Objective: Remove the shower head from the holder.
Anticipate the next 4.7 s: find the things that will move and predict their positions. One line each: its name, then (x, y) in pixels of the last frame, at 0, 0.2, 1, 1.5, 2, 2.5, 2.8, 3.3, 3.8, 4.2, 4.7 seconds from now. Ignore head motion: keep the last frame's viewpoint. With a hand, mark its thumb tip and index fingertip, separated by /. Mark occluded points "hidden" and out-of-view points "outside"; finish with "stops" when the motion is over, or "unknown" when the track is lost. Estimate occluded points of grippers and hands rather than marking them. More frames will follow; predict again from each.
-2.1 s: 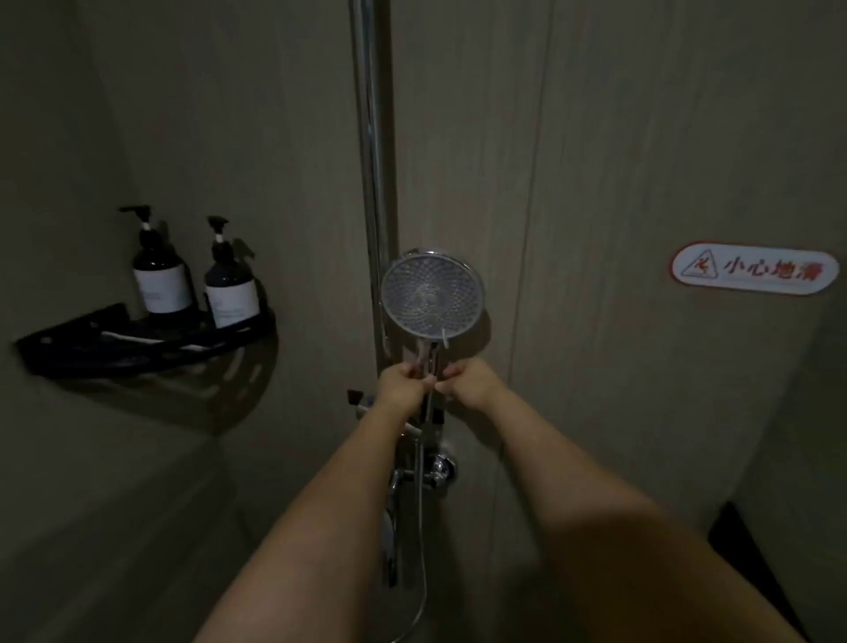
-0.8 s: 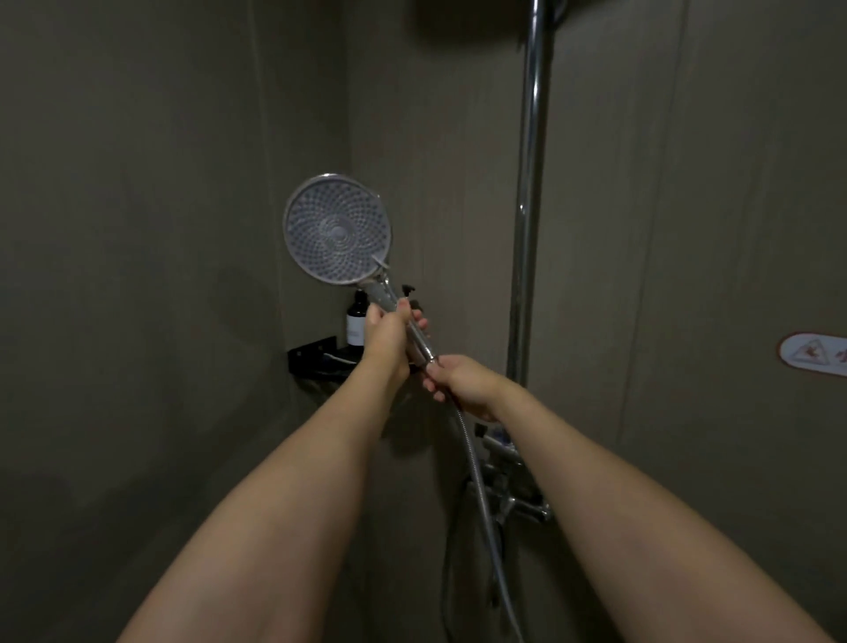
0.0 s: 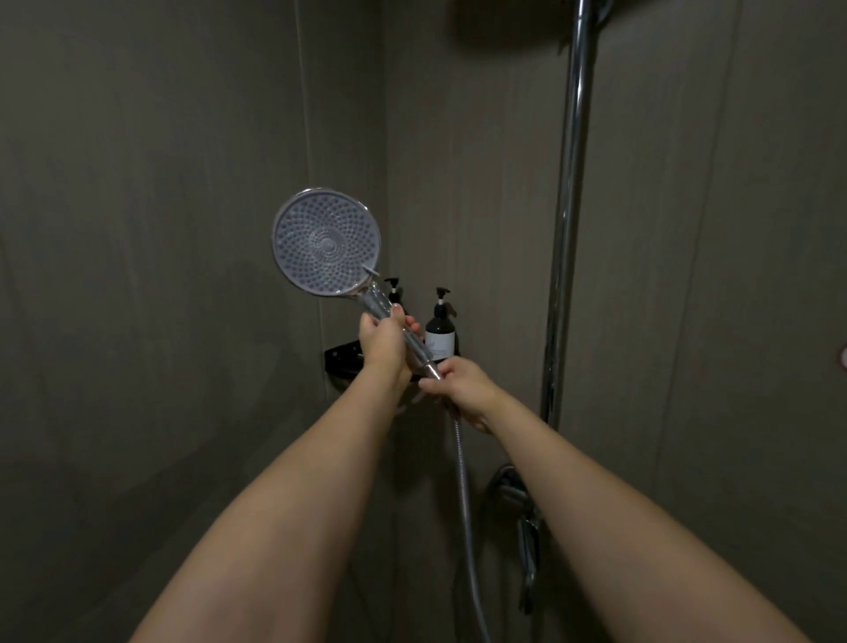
round chrome shower head: (330, 248) (331, 252) (341, 252) (337, 256) (341, 255) (344, 253) (346, 251) (352, 253) (350, 256) (354, 255) (361, 255)
flexible metal shower hose: (466, 517) (473, 516) (460, 518) (477, 522) (474, 526) (471, 528) (483, 527) (484, 533) (484, 531) stops
left hand: (397, 311)/(398, 306) (398, 312)/(399, 309) (405, 312)/(405, 308) (403, 316)/(403, 312) (409, 316)/(409, 312) (411, 315)/(410, 312) (413, 312)/(412, 309) (418, 315)/(416, 310) (417, 315)/(414, 309) (421, 315)/(421, 311) (427, 315)/(428, 313)
right hand: (420, 380)/(421, 384) (428, 369)/(417, 379) (434, 366)/(419, 371) (428, 376)/(422, 379) (435, 371)/(425, 377) (437, 375)/(428, 380) (440, 370)/(429, 377) (445, 376)/(434, 383) (444, 375)/(437, 382) (447, 375)/(442, 381) (455, 367)/(444, 372)

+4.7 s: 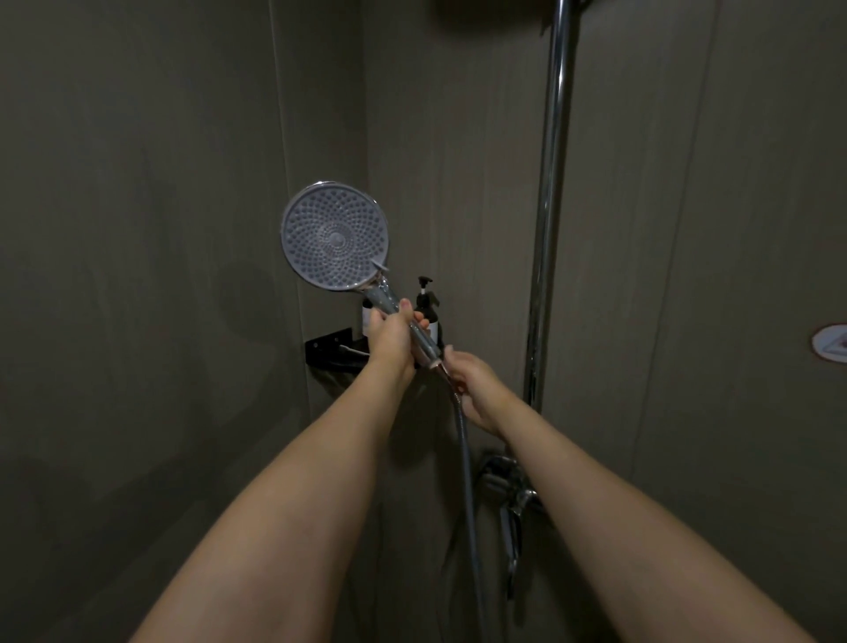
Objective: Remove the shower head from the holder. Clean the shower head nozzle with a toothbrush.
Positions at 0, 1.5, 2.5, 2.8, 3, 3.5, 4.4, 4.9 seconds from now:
round chrome shower head: (337, 241) (339, 256) (394, 277) (391, 278) (393, 281) (405, 281) (320, 274) (293, 279)
flexible metal shower hose: (470, 517) (500, 479) (564, 531) (565, 533) (544, 533) (545, 539) stops
white toothbrush: (355, 351) (355, 351) (355, 351) (355, 351) (355, 351) (355, 351) (399, 367) (375, 360)
left hand: (407, 304)/(407, 301) (401, 319)/(396, 308) (439, 338)/(436, 329) (436, 335)/(430, 326) (437, 336)/(430, 328) (446, 336)/(441, 326) (362, 332)/(361, 330) (292, 342)/(293, 339)
right hand: (435, 356)/(424, 361) (472, 297)/(475, 316) (546, 416)/(545, 409) (557, 425)/(563, 421) (555, 432)/(559, 429) (558, 442)/(562, 445) (400, 352)/(405, 363) (375, 344)/(377, 349)

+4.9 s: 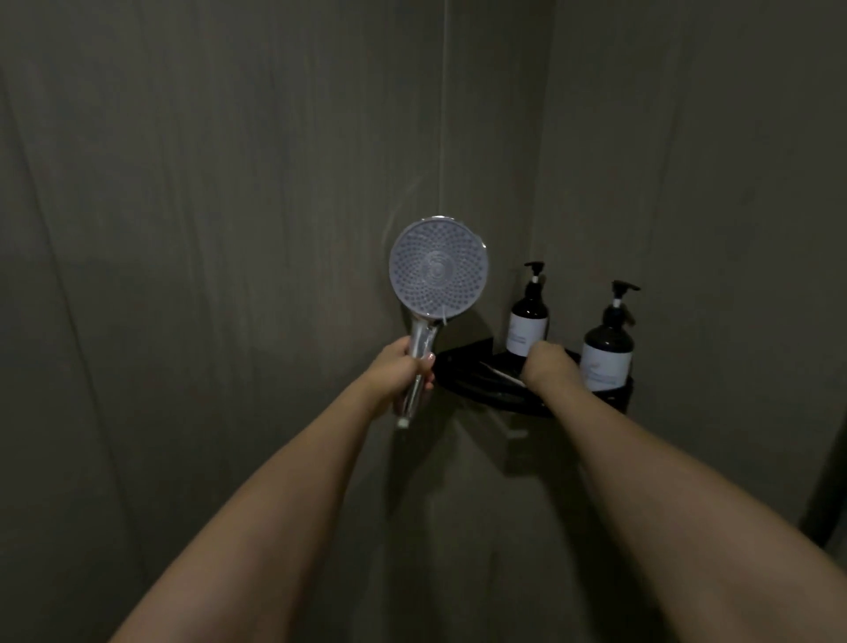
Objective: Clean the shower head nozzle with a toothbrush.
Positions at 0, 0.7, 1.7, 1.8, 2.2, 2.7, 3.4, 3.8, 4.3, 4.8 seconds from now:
round chrome shower head: (438, 273) (442, 260) (631, 413) (640, 418) (613, 403) (582, 398) (572, 396) (588, 401) (573, 404) (570, 395)
white toothbrush: (510, 378) (510, 351) (600, 368) (685, 347) (663, 336) (616, 328) (579, 365) (591, 367) (591, 336) (565, 379)
left hand: (427, 359)/(430, 356) (440, 348)/(438, 340) (585, 532)/(587, 533) (584, 537)/(586, 535) (555, 526)/(557, 526) (530, 524)/(530, 526) (526, 529)/(524, 529) (537, 531)/(539, 531) (527, 534)/(526, 535) (520, 526)/(520, 531)
right hand: (532, 370)/(531, 376) (537, 360)/(535, 354) (697, 410)/(680, 424) (769, 396)/(741, 408) (748, 393)/(722, 406) (716, 390)/(697, 398) (676, 439)/(648, 433) (696, 440)/(664, 437) (693, 405)/(659, 408) (666, 444)/(642, 449)

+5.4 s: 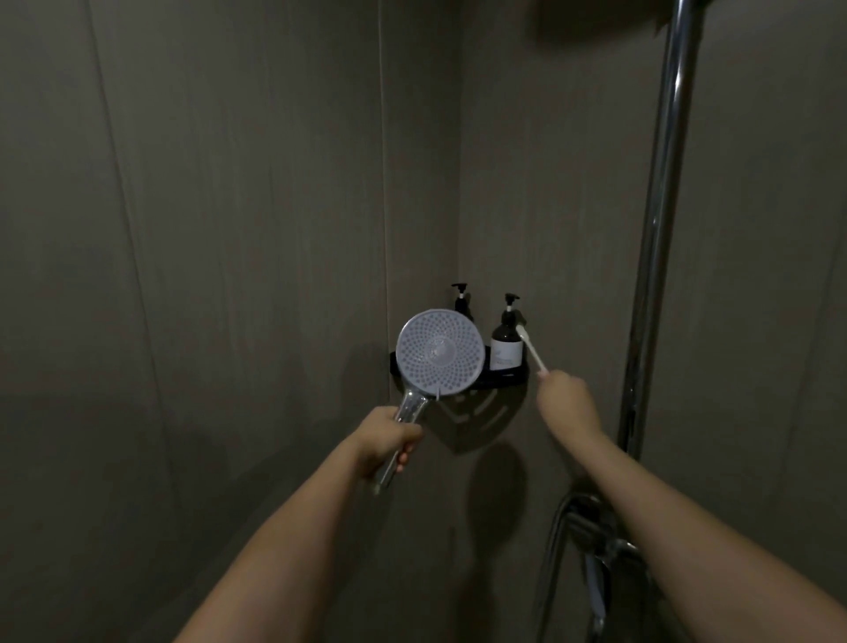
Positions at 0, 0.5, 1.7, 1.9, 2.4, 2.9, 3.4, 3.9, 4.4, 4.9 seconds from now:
round chrome shower head: (438, 357) (434, 359) (446, 367) (443, 370) (449, 363) (452, 359) (458, 354) (439, 343) (434, 330) (453, 310)
white toothbrush: (535, 355) (485, 396) (491, 340) (460, 360) (503, 297) (503, 296) (460, 343) (487, 349) (474, 390) (454, 395)
left hand: (416, 436)/(413, 433) (413, 438)/(408, 435) (419, 445)/(414, 439) (416, 448)/(411, 443) (420, 441)/(415, 435) (420, 437)/(414, 430) (424, 431)/(419, 425) (419, 425)/(413, 421) (396, 366)/(435, 406) (405, 354)/(459, 389)
right hand: (545, 378)/(543, 388) (512, 392)/(515, 408) (504, 366)/(500, 380) (477, 369)/(478, 382) (509, 313)/(503, 331) (509, 314)/(500, 334) (471, 357)/(470, 385) (500, 361)/(497, 390) (487, 374)/(514, 409) (473, 389)/(494, 419)

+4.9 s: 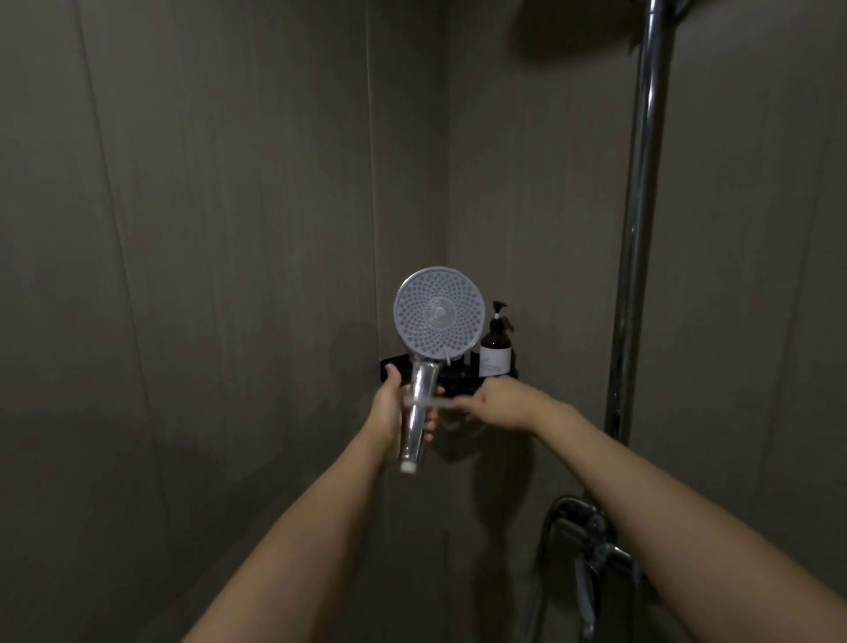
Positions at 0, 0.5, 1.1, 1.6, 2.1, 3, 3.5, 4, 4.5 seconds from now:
round chrome shower head: (438, 318) (444, 317) (433, 300) (419, 308) (410, 306) (452, 327) (449, 330) (443, 346) (466, 391)
white toothbrush: (439, 402) (463, 362) (459, 448) (457, 447) (461, 446) (482, 325) (443, 340) (466, 350) (549, 387)
left hand: (391, 362)/(445, 395) (401, 360)/(453, 397) (415, 353)/(452, 378) (408, 354)/(444, 384) (401, 354)/(435, 380) (433, 373)/(456, 411) (428, 374)/(452, 413) (425, 390)/(449, 429) (450, 437)/(476, 474)
right hand: (457, 396)/(479, 424) (470, 367)/(487, 395) (471, 439)/(514, 446) (471, 439)/(513, 455) (475, 436)/(513, 454) (496, 332)/(501, 350) (472, 335)/(466, 338) (490, 356)/(492, 372) (559, 404)/(545, 422)

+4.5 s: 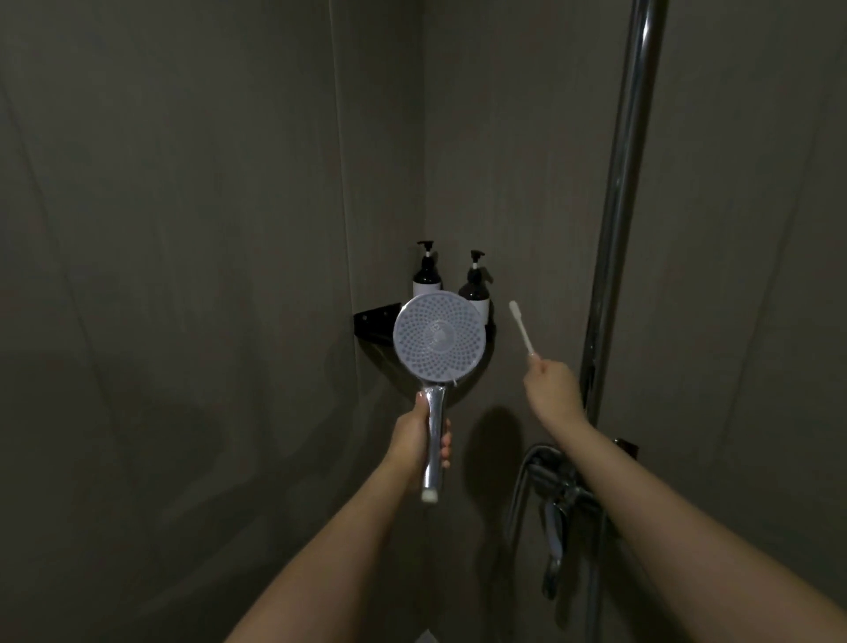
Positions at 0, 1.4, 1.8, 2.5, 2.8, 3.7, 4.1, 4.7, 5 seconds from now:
round chrome shower head: (439, 342) (457, 440) (454, 441) (457, 438) (457, 438) (457, 436) (460, 440) stops
white toothbrush: (525, 337) (512, 478) (511, 477) (513, 476) (512, 475) (509, 473) (514, 477) stops
left hand: (423, 389)/(449, 426) (522, 492)/(514, 486) (522, 492)/(514, 486) (522, 490)/(516, 483) (522, 492)/(514, 486) (519, 488)/(514, 482) (523, 492)/(519, 486) stops
right hand: (535, 354)/(520, 373) (561, 458)/(559, 477) (564, 460)/(558, 473) (560, 456)/(552, 455) (561, 454)/(552, 455) (579, 463)/(558, 471) (577, 463)/(555, 467) (561, 453)/(552, 459) (570, 455)/(555, 457)

